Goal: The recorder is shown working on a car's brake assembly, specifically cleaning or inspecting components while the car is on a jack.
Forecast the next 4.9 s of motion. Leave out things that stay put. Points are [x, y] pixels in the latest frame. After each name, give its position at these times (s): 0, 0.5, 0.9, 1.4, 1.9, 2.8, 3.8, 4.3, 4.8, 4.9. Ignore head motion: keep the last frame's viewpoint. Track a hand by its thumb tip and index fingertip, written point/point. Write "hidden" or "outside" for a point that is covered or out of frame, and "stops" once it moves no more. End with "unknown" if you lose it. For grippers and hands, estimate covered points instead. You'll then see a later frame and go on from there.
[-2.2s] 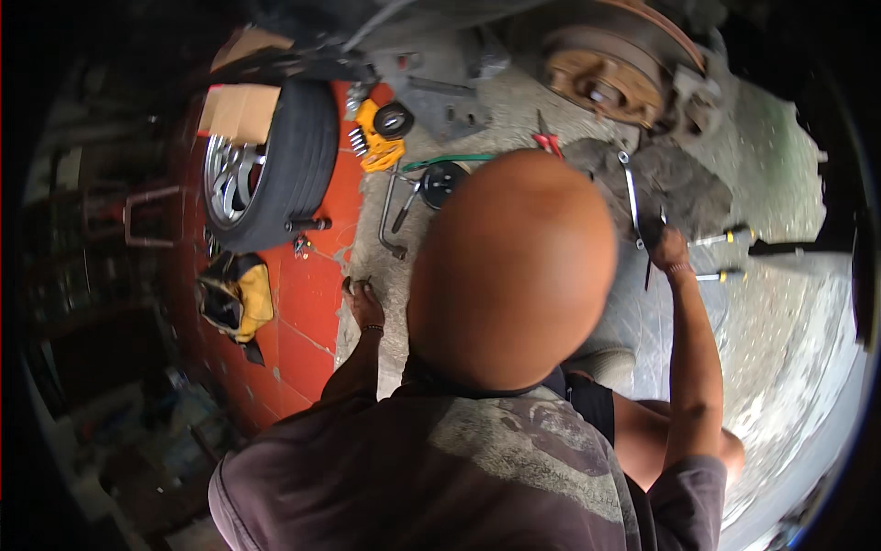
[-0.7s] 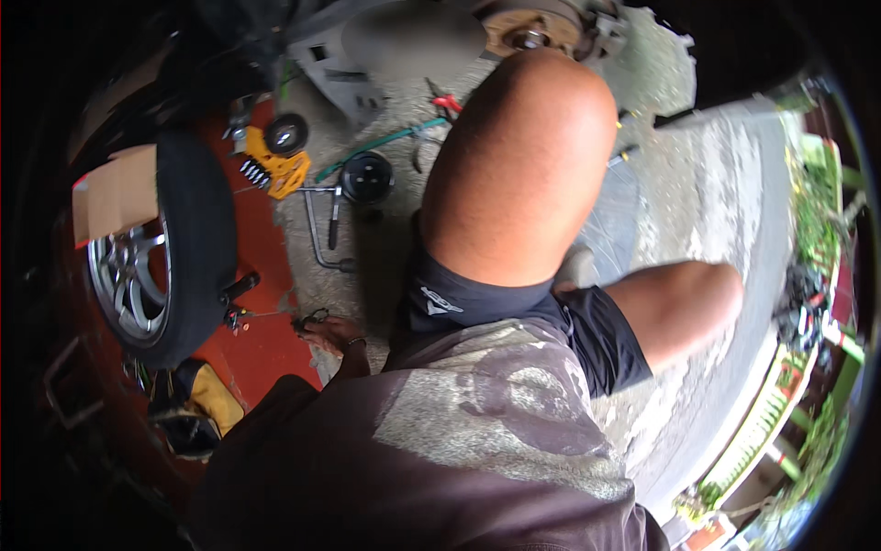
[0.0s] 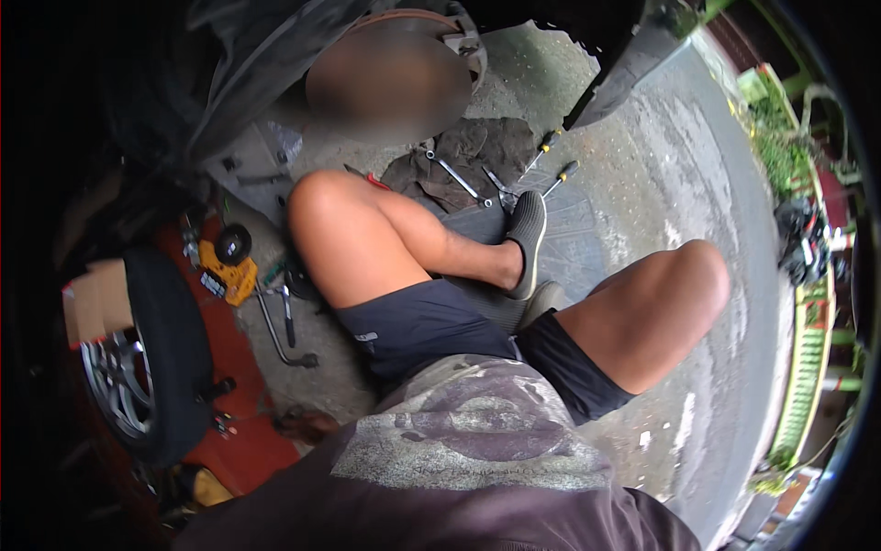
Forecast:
metal snap ring: hidden hidden hidden [225, 224] [503, 116] [497, 107] [455, 118] stops
long-nose circlip pliers with dark red handles: hidden hidden [640, 368] [521, 151] [508, 175] [494, 203] [480, 163] stops
left hand: [324, 411]/[306, 409] [285, 358]/[268, 352] [279, 408]/[268, 403] [210, 254]/[221, 208] [480, 91]/[507, 101] [497, 93]/[504, 109] [454, 107]/[456, 118] stops
right hand: [642, 399]/[636, 399] [602, 412]/[592, 414] [645, 354]/[636, 361] [527, 156]/[527, 151] [488, 226]/[495, 215] [491, 206]/[491, 189] [498, 165]/[478, 159] [493, 169]/[483, 167] stops

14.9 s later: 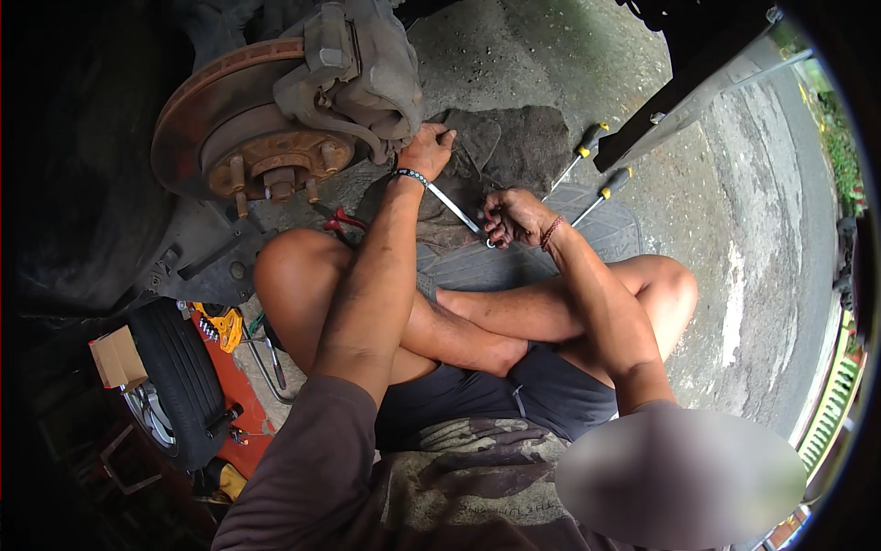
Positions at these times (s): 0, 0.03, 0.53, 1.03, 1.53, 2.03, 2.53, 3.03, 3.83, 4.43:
left hand: [455, 131]/[445, 130] [454, 131]/[444, 130] [445, 133]/[439, 136] [435, 131]/[430, 133] [439, 134]/[434, 139] [433, 129]/[430, 134] [448, 134]/[445, 137] [443, 131]/[440, 130] [449, 133]/[445, 132] [448, 137]/[445, 130]

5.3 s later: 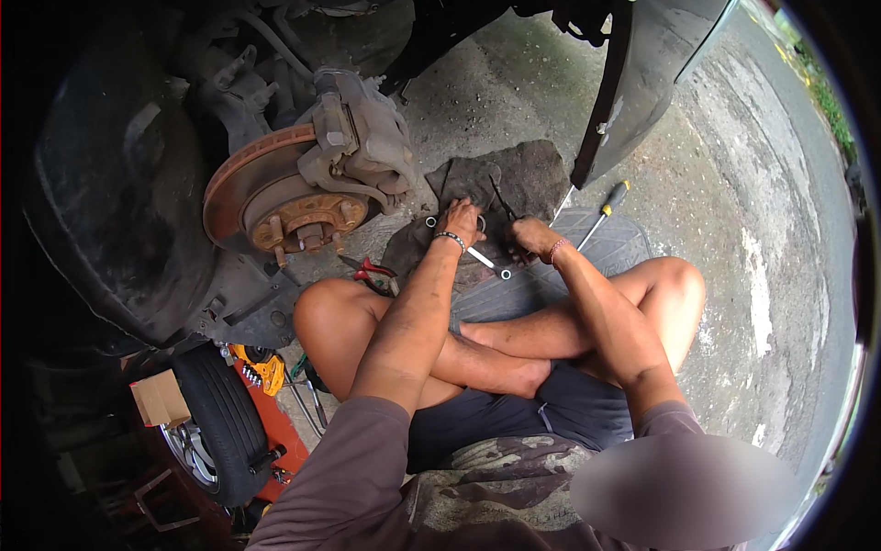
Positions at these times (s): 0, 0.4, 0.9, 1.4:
metal snap ring: [476, 223] [449, 191] [453, 193] [457, 202]
long-nose circlip pliers with dark red handles: [511, 215] [501, 216] [496, 224] [498, 229]
left hand: [479, 224]/[476, 210] [459, 191]/[455, 186] [449, 191]/[449, 182] [456, 193]/[450, 192]

